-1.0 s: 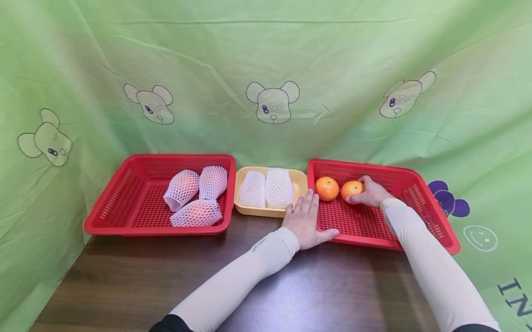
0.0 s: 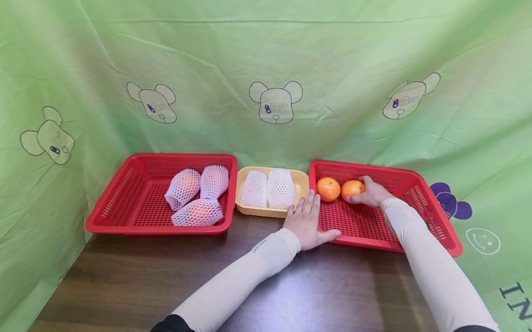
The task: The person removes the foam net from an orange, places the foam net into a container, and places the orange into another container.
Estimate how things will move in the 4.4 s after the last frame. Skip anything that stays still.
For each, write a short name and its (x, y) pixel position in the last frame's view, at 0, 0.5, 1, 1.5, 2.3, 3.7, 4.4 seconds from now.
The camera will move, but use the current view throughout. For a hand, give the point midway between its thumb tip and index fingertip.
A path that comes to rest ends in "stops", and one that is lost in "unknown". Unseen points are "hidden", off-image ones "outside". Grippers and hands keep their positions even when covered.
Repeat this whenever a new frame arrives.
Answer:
left hand: (335, 213) (334, 215) (326, 243) (293, 251) (234, 235) (177, 177) (186, 178)
right hand: (361, 189) (369, 185) (368, 204) (346, 232) (289, 236) (220, 208) (219, 208)

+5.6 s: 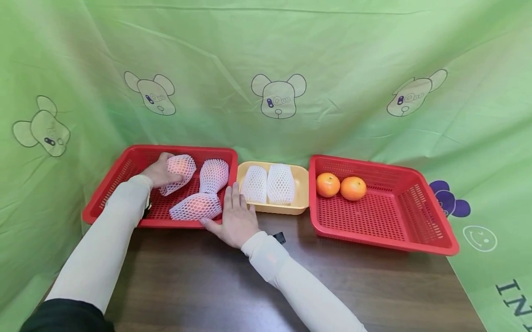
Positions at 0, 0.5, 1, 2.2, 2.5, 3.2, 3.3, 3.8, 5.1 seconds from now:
orange: (180, 169) (176, 163) (174, 169) (195, 210) (221, 226) (261, 260) stops
white foam net: (178, 173) (174, 168) (172, 174) (195, 214) (222, 229) (261, 262) (260, 261) (255, 261) (249, 262)
left hand: (181, 167) (177, 160) (176, 167) (201, 211) (227, 226) (267, 262) (267, 263) (257, 261) (246, 261)

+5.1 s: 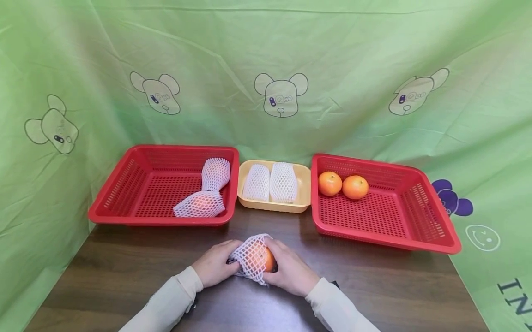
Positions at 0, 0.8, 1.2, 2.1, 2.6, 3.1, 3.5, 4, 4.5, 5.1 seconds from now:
orange: (261, 257) (293, 258) (293, 259) (291, 261) (292, 262) (304, 271) (325, 281) (372, 246) (410, 210) (392, 183)
white foam net: (251, 257) (244, 229) (256, 186) (259, 186) (265, 187) (256, 181) stops
left hand: (248, 257) (246, 204) (267, 162) (268, 172) (269, 184) (319, 190) (335, 207) stops
right hand: (268, 258) (296, 259) (294, 261) (293, 262) (294, 264) (306, 272) (326, 281) (372, 245) (413, 208) (401, 180)

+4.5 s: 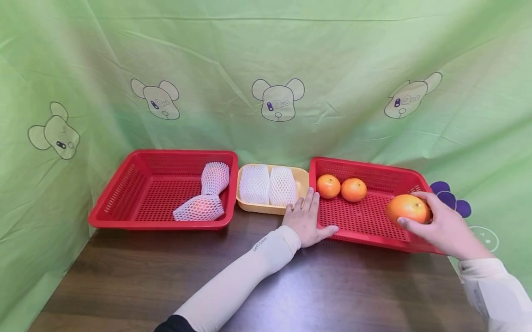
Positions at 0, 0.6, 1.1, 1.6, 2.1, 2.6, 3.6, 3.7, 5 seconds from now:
orange: (407, 211) (390, 185) (379, 192) stops
right hand: (411, 209) (399, 182) (388, 187) (384, 189) (385, 188) (392, 183) (361, 224) (356, 227) (272, 237)

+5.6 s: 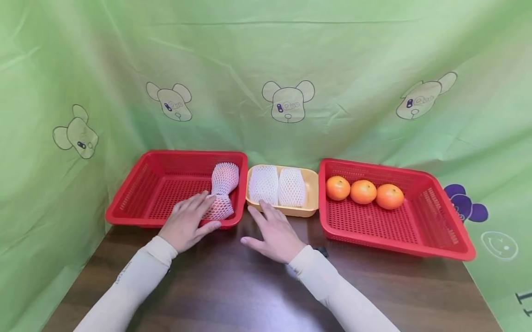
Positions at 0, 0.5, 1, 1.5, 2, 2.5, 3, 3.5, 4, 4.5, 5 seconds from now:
orange: (213, 207) (212, 205) (214, 204) (214, 202) (199, 196) (201, 204) (232, 242) (264, 272) (259, 282) stops
white foam net: (215, 207) (215, 206) (217, 204) (217, 203) (202, 195) (204, 204) (236, 243) (268, 273) (260, 282) (257, 283) (254, 282)
left hand: (220, 212) (213, 204) (219, 204) (217, 205) (199, 198) (199, 207) (233, 244) (267, 276) (265, 287) (248, 283) (245, 281)
right hand: (250, 224) (235, 207) (234, 205) unknown

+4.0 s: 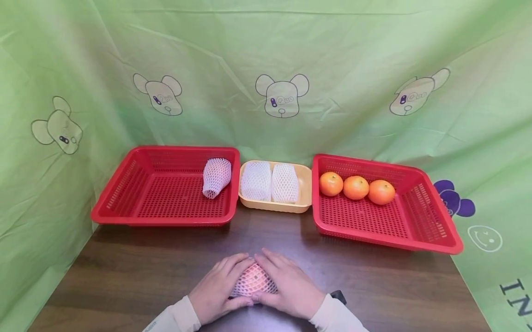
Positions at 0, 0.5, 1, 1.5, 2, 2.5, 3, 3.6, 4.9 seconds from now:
orange: (253, 279) (251, 280) (249, 278) (256, 279) (288, 259) (336, 210) (345, 188) (332, 201) (332, 207)
white foam net: (254, 280) (251, 281) (248, 279) (249, 281) (246, 272) (245, 274) (246, 276) (246, 276) (254, 241)
left hand: (259, 284) (242, 281) (238, 279) (238, 280) (232, 279) (232, 273) (234, 275) (234, 276) (257, 223)
right hand: (259, 277) (270, 284) (267, 278) (261, 283) (293, 262) (341, 210) (351, 189) (338, 200) (339, 201)

